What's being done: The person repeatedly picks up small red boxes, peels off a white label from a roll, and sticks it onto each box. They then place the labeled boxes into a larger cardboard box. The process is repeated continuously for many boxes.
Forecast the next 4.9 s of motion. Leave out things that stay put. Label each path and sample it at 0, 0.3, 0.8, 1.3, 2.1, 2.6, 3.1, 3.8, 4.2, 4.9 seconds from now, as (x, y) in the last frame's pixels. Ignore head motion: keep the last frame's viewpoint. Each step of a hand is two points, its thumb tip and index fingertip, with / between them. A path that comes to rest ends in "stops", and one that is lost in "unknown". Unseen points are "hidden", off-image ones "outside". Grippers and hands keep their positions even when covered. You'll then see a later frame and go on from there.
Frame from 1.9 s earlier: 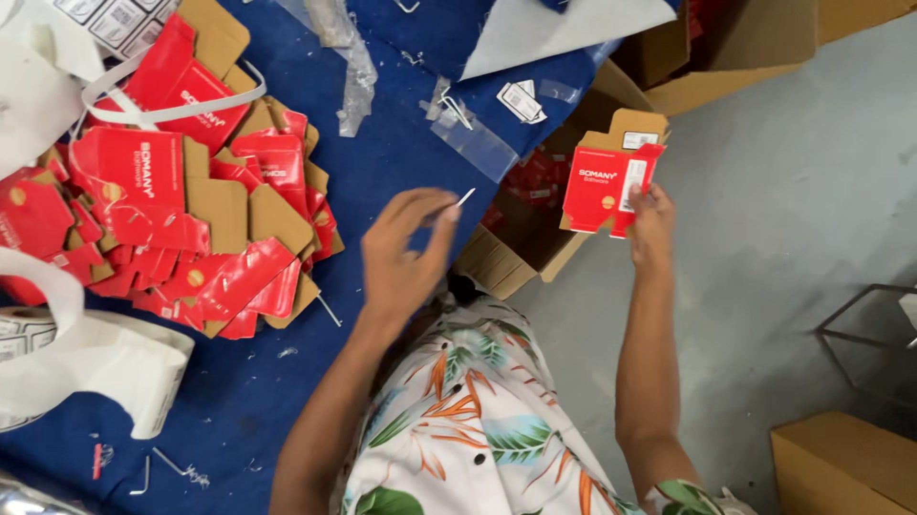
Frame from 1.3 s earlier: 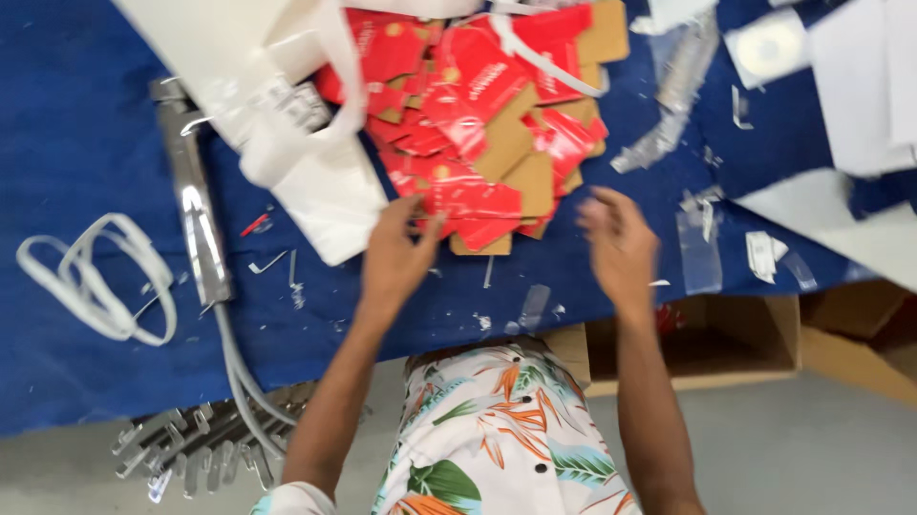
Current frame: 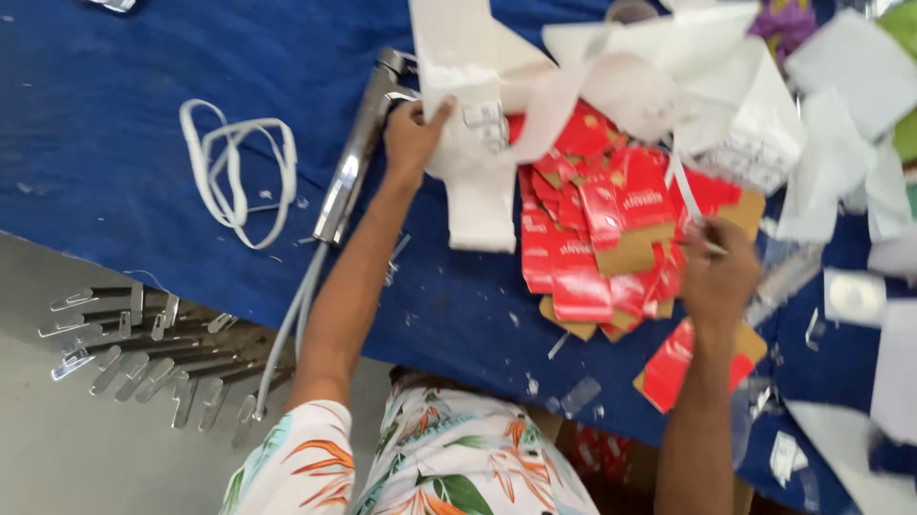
flat red box: (693, 365) (693, 365) (693, 365) (767, 377) (731, 362) (708, 372) stops
wide strip of QR labels: (466, 79) (453, 61) (458, 64) (466, 90) stops
long white label strip: (481, 200) (481, 200) (481, 200) (481, 200) (481, 200) (481, 200) (459, 187) (483, 184) (496, 182) (514, 212)
small QR label: hidden (461, 132) (464, 151) (822, 385) (745, 347) stops
long white label: hidden hidden hidden hidden hidden hidden hidden hidden (508, 214) (781, 408)
left hand: (449, 109)/(437, 118) (444, 110)/(442, 101) (438, 104)/(422, 97) (766, 391)/(783, 341) (767, 391)/(777, 376) (452, 214)/(434, 208) (451, 204)/(454, 194) (487, 197)/(490, 186) (502, 203)/(500, 187) (702, 309)/(712, 261)
right hand: (689, 234)/(704, 226) (473, 133)/(471, 110) (470, 163)/(461, 149) (830, 372)/(869, 357) (765, 351)/(794, 319) (557, 283)/(565, 265) (453, 228)/(459, 206) (493, 218)/(501, 198) (508, 223)/(517, 215) (798, 393)/(821, 389)

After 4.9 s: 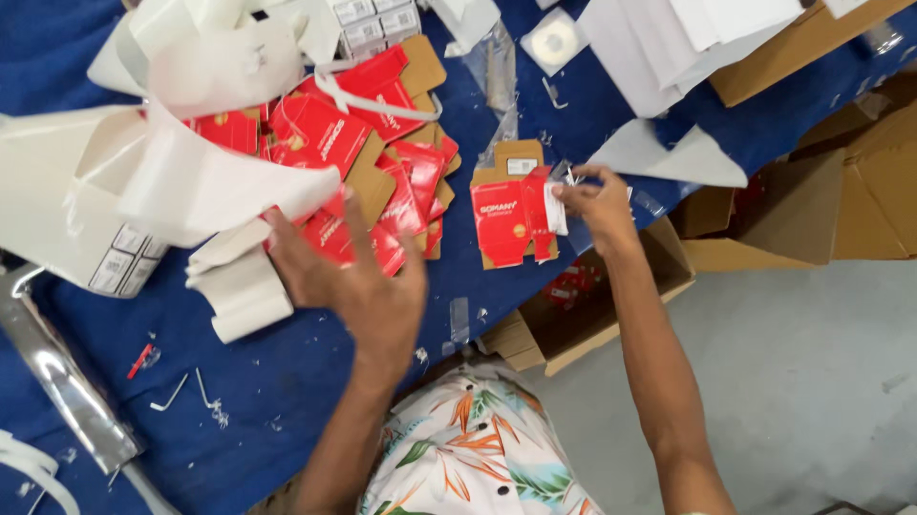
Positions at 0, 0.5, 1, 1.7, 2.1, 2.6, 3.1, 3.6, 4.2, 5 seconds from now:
flat red box: (513, 210) (509, 217) (513, 210) (628, 223) (601, 273) hidden hidden hidden hidden hidden
flat red box: (327, 147) (327, 147) (327, 147) (327, 147) (327, 147) (327, 147) (327, 147) (327, 147) (340, 141) (530, 215)
wide strip of QR labels: (79, 193) (79, 193) (79, 193) (79, 193) (79, 193) (38, 180) (15, 193) stops
small QR label: (521, 166) (521, 166) (521, 166) (660, 177) hidden hidden hidden hidden hidden hidden
long white label: (556, 207) (529, 218) (539, 212) (658, 231) hidden hidden hidden hidden hidden hidden
small QR label: hidden hidden hidden hidden hidden hidden outside (150, 321) (555, 237) (611, 200)
left hand: (389, 232)/(335, 201) (525, 250)/(511, 206) (521, 249)/(486, 189) (492, 273)/(469, 228) (142, 327)/(90, 328) (15, 265)/(23, 265) (16, 295)/(47, 294) (37, 278)/outside (334, 177)/(385, 127) (512, 202)/(482, 162)
right hand: (553, 187)/(570, 164) (522, 198)/(551, 184) (529, 243)/(560, 203) (650, 258)/(653, 230) (644, 287)/(650, 276) (349, 247)/(350, 236) (33, 323)/(1, 320) (175, 311)/(171, 293) (556, 234)/(565, 222) (614, 198)/(622, 190)

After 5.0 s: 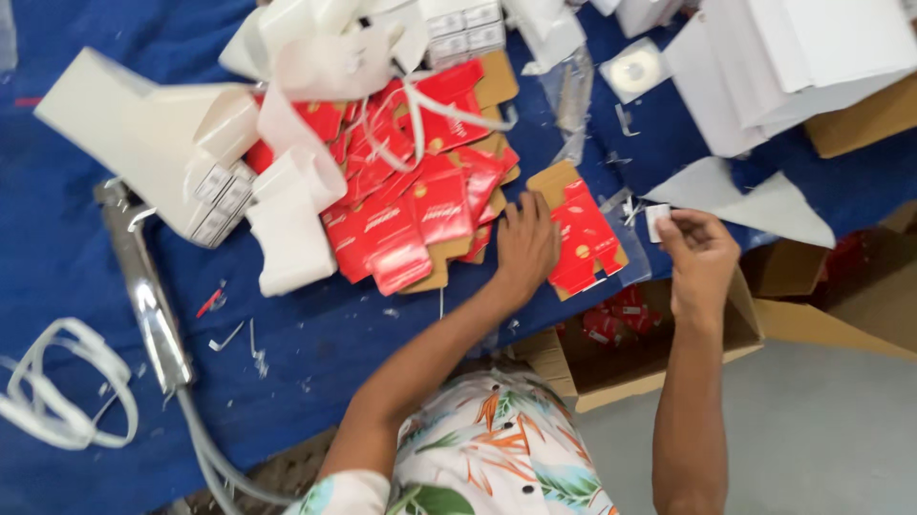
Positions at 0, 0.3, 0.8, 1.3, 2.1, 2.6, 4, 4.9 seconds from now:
flat red box: (573, 232) (544, 235) (543, 231) (526, 213) (529, 244) (529, 244) (529, 244) (525, 218)
long white label strip: (294, 229) (294, 229) (294, 229) (294, 229) (234, 225) (205, 213) (243, 278) (243, 278)
small QR label: (658, 222) (602, 185) (529, 185) (516, 189) stops
long white label: hidden hidden hidden hidden (208, 271) (149, 264) (561, 233) (529, 217)
left hand: (557, 218)/(531, 176) (575, 227)/(548, 182) (561, 230)/(564, 203) (519, 227)/(514, 196) (192, 258)/(187, 240) (188, 240)/(194, 223) (477, 239)/(473, 202) (508, 242)/(501, 214)
right hand: (661, 222)/(672, 215) (607, 186)/(617, 169) (532, 185)/(533, 147) (558, 158)/(536, 119) (214, 214)/(232, 201) (189, 268)/(170, 254) (563, 222)/(576, 202) (563, 248)/(579, 214)

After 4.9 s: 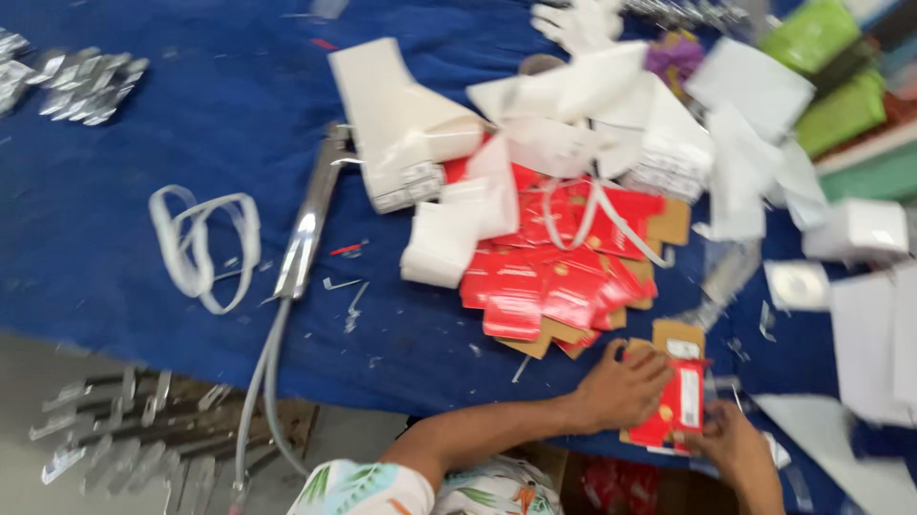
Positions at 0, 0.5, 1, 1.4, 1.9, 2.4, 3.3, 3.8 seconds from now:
flat red box: (668, 392) (692, 440) outside hidden hidden hidden hidden hidden
flat red box: (570, 293) (570, 293) (570, 293) (570, 293) (570, 293) (589, 349) (808, 511) outside
flat red box: (506, 293) (506, 293) (506, 293) (506, 293) (506, 293) (507, 321) (558, 338) (676, 414)
small QR label: (683, 349) (733, 411) outside hidden hidden hidden hidden hidden
long white label: (691, 398) (723, 463) outside hidden hidden hidden hidden hidden
left hand: (655, 405)/(665, 377) (632, 424)/(639, 386) (520, 416)/(525, 388) (540, 390)/(542, 360) (476, 334)/(462, 313) (518, 368)/(498, 325) (525, 352)/(544, 343) (696, 357)/(688, 344)
right hand: (676, 441)/(705, 420) (709, 470)/(717, 452) outside outside (603, 362)/(635, 360) (605, 364)/(607, 362) outside outside

